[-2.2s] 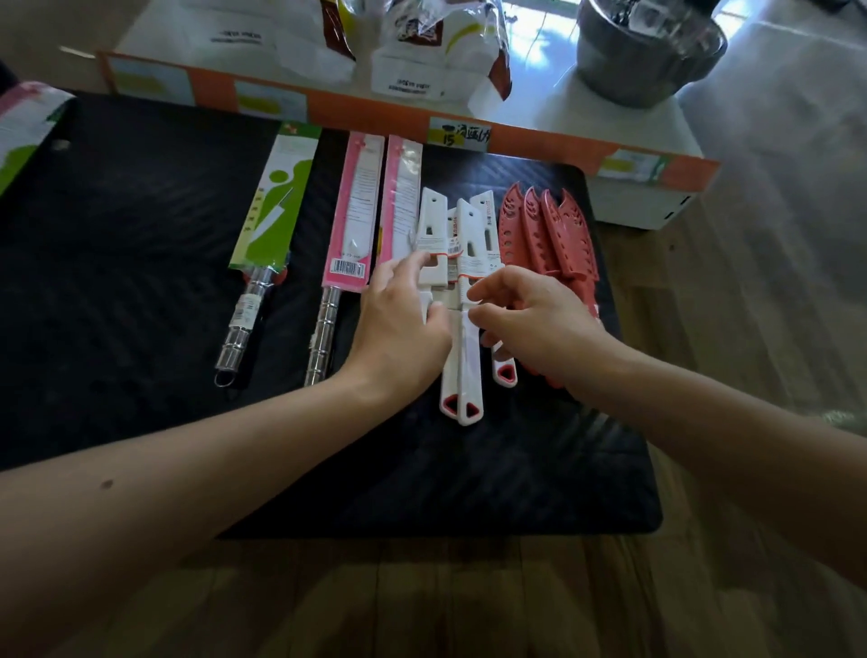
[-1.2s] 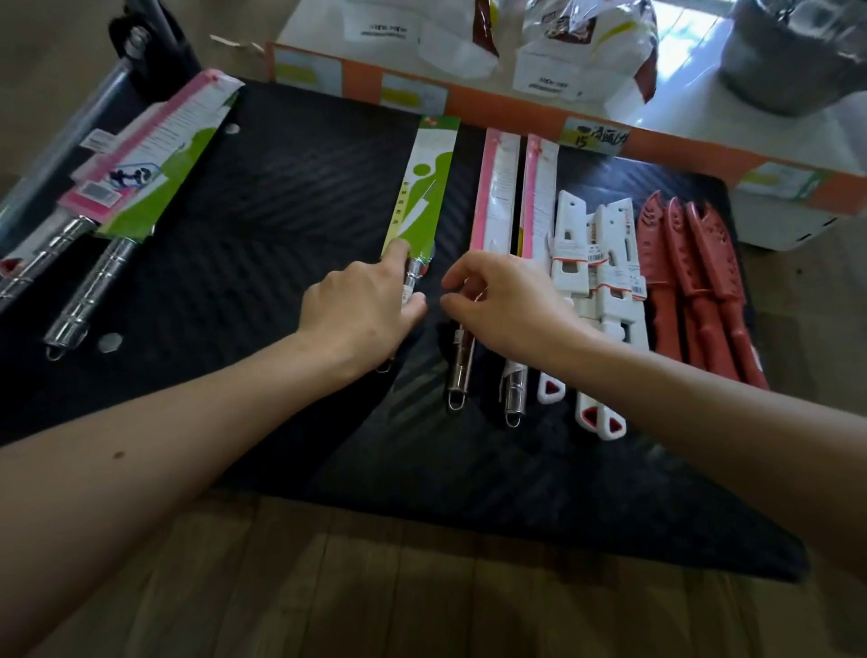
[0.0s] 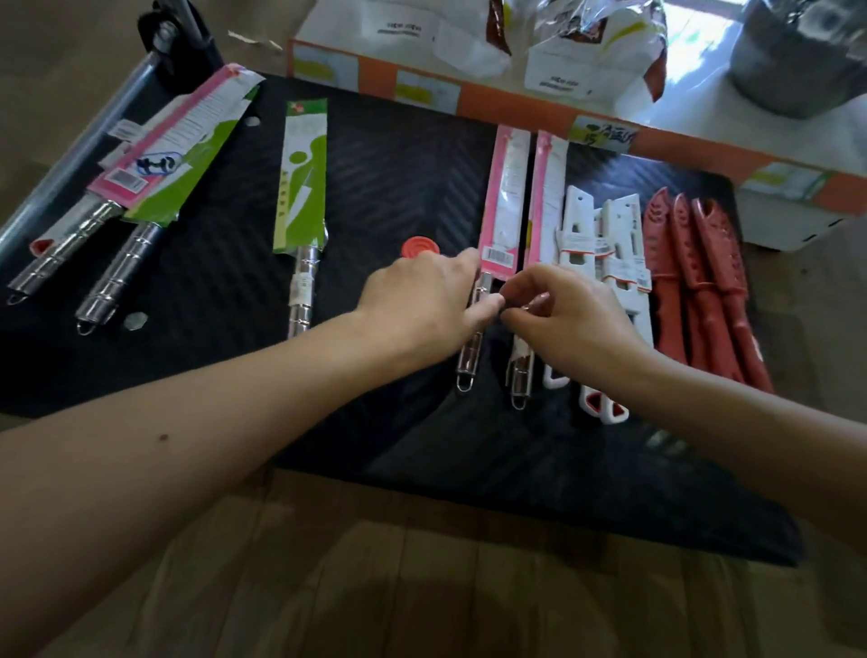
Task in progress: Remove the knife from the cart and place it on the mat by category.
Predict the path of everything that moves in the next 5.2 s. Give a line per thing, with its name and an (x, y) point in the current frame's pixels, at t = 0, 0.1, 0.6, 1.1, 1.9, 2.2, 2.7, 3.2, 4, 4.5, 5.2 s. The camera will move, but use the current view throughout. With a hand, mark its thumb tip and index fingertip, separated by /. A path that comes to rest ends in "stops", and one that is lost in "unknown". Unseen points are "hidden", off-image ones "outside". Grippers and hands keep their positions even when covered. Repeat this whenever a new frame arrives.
steel knife in pink sleeve: (499, 252) (498, 253) (490, 256) (397, 246) (394, 246) (308, 239) stops
steel knife in pink sleeve: (542, 254) (542, 254) (530, 259) (446, 253) (430, 251) (349, 250) stops
bunch of white sheathed knives: (606, 271) (606, 271) (606, 271) (606, 271) (606, 271) (606, 271) (606, 271) (597, 292) (582, 289) (523, 278) (518, 273)
left hand: (504, 287)/(472, 262) (515, 297)/(480, 271) (490, 317)/(467, 273) (388, 301)/(369, 261) (379, 307)/(368, 260) (417, 284)/(389, 229) (569, 319)/(541, 272) (609, 347)/(579, 270) (596, 353)/(576, 272) (531, 340)/(513, 257) (524, 337)/(496, 243)
right hand: (498, 301)/(496, 288) (514, 305)/(512, 291) (485, 311)/(505, 279) (401, 302)/(421, 273) (387, 305)/(405, 273) (433, 288)/(447, 270) (600, 277)/(606, 256) (623, 316)/(623, 272) (593, 335)/(598, 272) (529, 326)/(530, 259) (521, 321)/(529, 258)

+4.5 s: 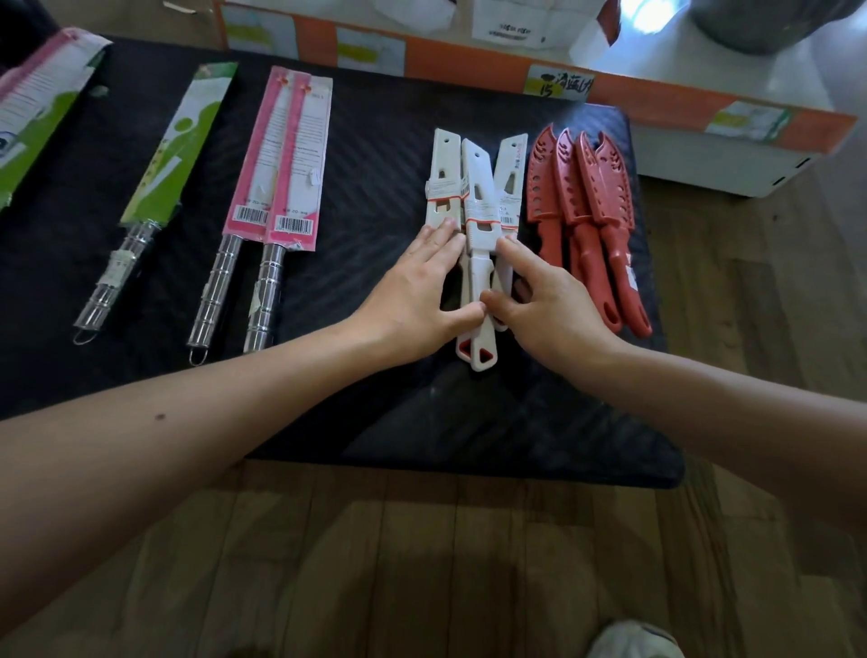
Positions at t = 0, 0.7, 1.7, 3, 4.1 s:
bunch of white sheathed knives: (478, 239) (471, 234) (427, 229) (410, 215) (410, 215)
red sheathed knife: (578, 217) (578, 217) (578, 217) (578, 180) (562, 221)
red sheathed knife: (614, 222) (614, 222) (614, 222) (619, 201) (598, 222)
left hand: (486, 301)/(465, 217) (477, 298)/(445, 204) (413, 255)/(387, 199) (510, 247)/(488, 175) (558, 362)/(530, 233)
right hand: (481, 286)/(480, 217) (473, 282)/(477, 215) (419, 277)/(424, 214) (549, 241)/(570, 173) (555, 288)/(607, 210)

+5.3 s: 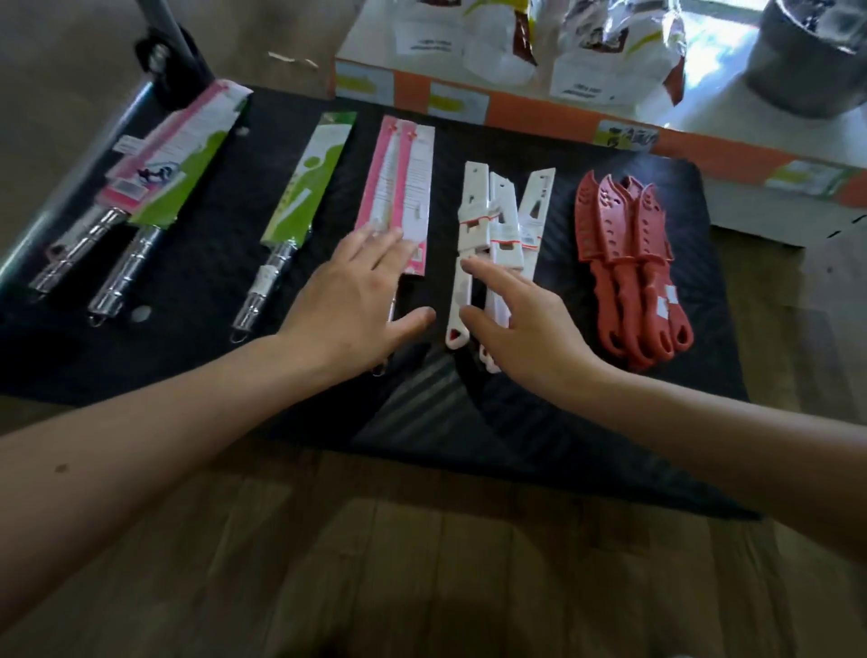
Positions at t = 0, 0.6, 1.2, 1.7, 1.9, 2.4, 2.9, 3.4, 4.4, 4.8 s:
steel knife in green sleeve: (163, 208) (163, 208) (163, 208) (163, 208) (163, 208) (163, 208) (155, 212) (175, 212) (250, 205) (242, 201)
left hand: (435, 307)/(413, 226) (357, 302)/(332, 219) (440, 260)/(430, 182) (397, 262)/(384, 180) (286, 279)/(276, 205) (125, 282)/(125, 202) (157, 290)/(136, 236) (184, 262)/(170, 268) (230, 240)/(224, 206) (125, 239)/(101, 190)
right hand: (461, 301)/(459, 244) (359, 290)/(353, 229) (471, 253)/(459, 204) (448, 257)/(437, 210) (357, 245)/(357, 207) (145, 247)/(157, 233) (167, 216)/(151, 223) (236, 232)/(213, 241) (277, 234)/(265, 235) (195, 229)/(184, 237)

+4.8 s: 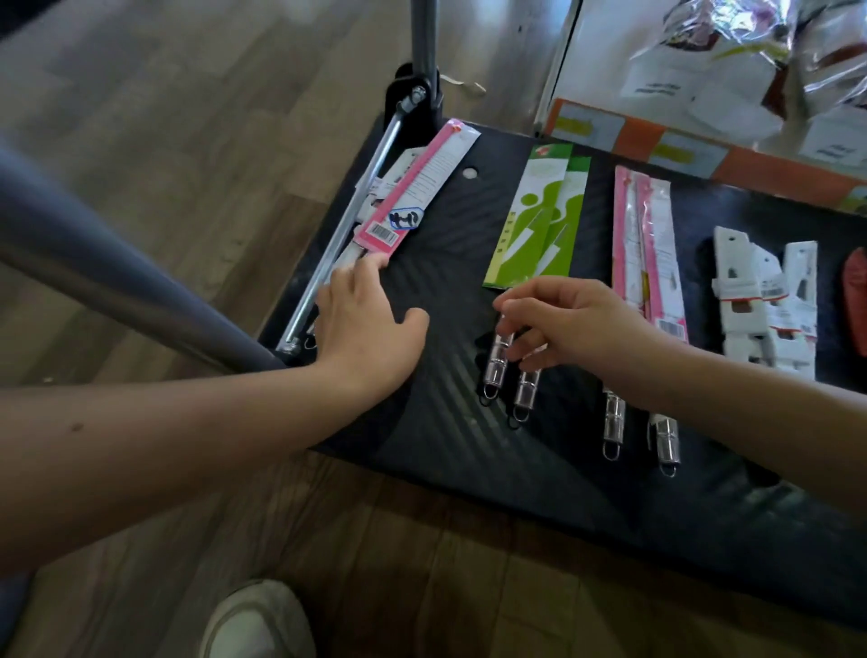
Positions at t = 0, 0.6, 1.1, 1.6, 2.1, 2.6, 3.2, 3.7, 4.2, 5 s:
pink-sleeved knife with blue sticker: (383, 233) (398, 241) (439, 244) (549, 248) (623, 271) (639, 307) stops
white sheathed knife: (368, 214) (368, 214) (368, 214) (368, 214) (368, 214) (368, 214) (368, 214) (368, 214) (373, 216) (424, 246)
left hand: (415, 298)/(386, 243) (389, 336)/(402, 290) (445, 324)/(459, 290) (575, 347)/(590, 304) (577, 297)/(583, 269) (579, 304)/(590, 283) (468, 267)/(457, 243) (393, 266)/(368, 223) (413, 281)/(370, 241) (432, 312)/(426, 299)
right hand: (497, 300)/(488, 308) (526, 293)/(515, 301) (523, 305)/(511, 321) (531, 261)/(513, 282) (606, 283)/(601, 302) (622, 325)/(638, 330) (560, 320)/(549, 303) (441, 293)/(438, 278) (460, 285)/(456, 271) (486, 299)/(475, 282)

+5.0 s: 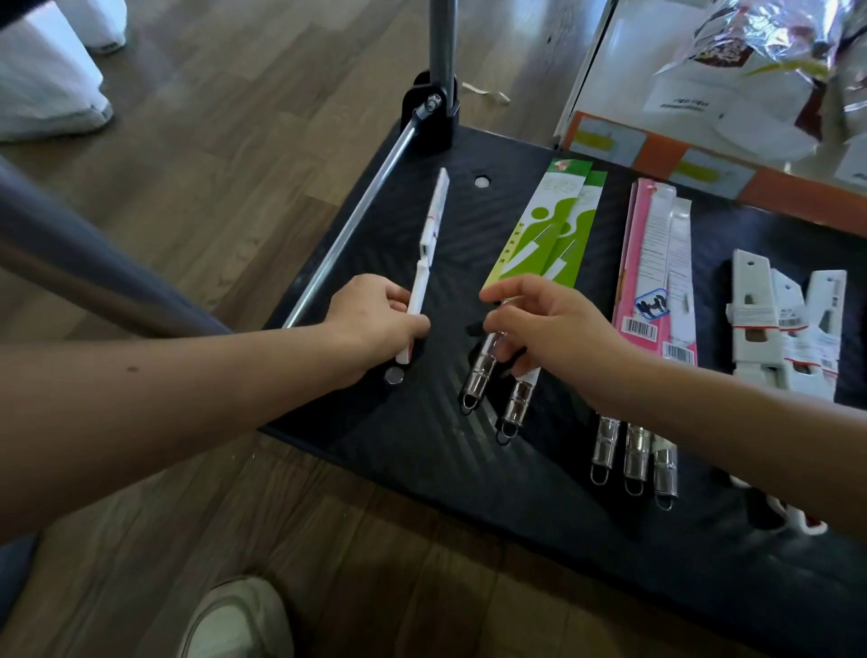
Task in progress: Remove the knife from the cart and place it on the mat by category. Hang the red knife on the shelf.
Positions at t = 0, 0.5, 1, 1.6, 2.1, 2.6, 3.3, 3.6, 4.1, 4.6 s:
white sheathed knife: (427, 255) (503, 251) (614, 301) (775, 363) (797, 379) stops
left hand: (430, 322)/(425, 308) (490, 311)/(500, 312) (596, 325)/(601, 340) (783, 363)/(800, 376) (822, 385)/(830, 378) outside outside outside outside unknown
right hand: (483, 313)/(472, 295) (522, 290)/(513, 303) (606, 304)/(585, 327) (783, 379)/(765, 405) (866, 434)/(863, 413) outside outside outside outside unknown

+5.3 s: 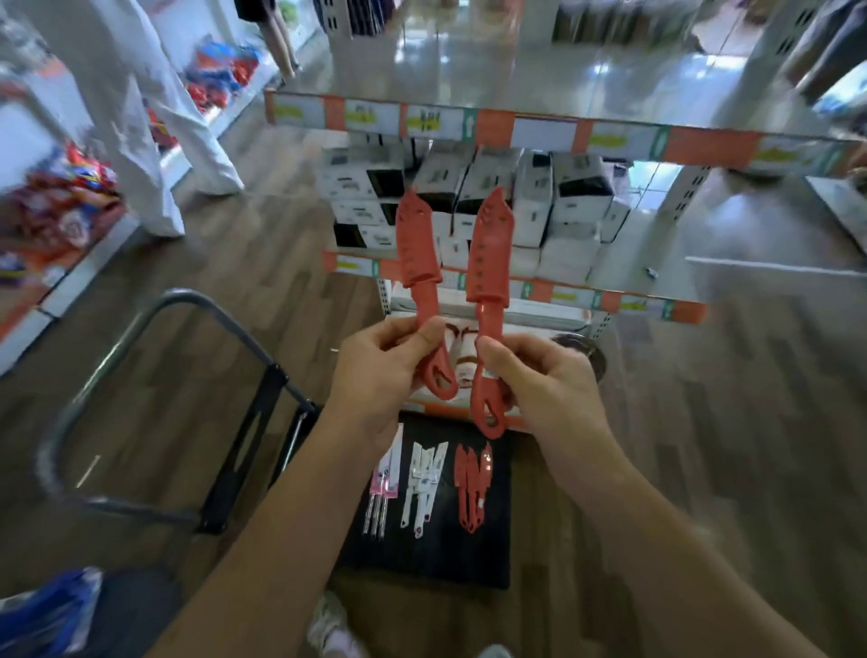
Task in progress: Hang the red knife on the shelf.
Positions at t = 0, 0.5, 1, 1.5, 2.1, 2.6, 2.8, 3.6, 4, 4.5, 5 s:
red sheathed knife: (423, 285) (385, 238) (313, 103) (307, 39) (319, 47) (316, 46) (318, 48) (316, 55) (314, 56) (312, 56) (303, 42)
red sheathed knife: (489, 305) (458, 255) (343, 116) (330, 40) (334, 42) (330, 57) (330, 57) (335, 61) (334, 60) (333, 60) (314, 43)
left hand: (445, 319)/(450, 323) (401, 268)/(405, 273) (313, 121)/(320, 127) (309, 51)/(306, 46) (320, 52)/(320, 50) (324, 57)/(324, 54) (327, 61)/(324, 54) (328, 68)/(327, 60) (323, 74)/(324, 65) (321, 77)/(321, 68) (307, 43)/(306, 40)
right hand: (475, 336)/(470, 342) (444, 282)/(439, 293) (327, 131)/(325, 141) (319, 41)/(326, 59) (326, 48)/(327, 60) (325, 61)/(328, 66) (324, 63)/(329, 66) (328, 73)/(329, 67) (327, 72)/(329, 66) (328, 73)/(329, 65) (333, 48)/(325, 25)

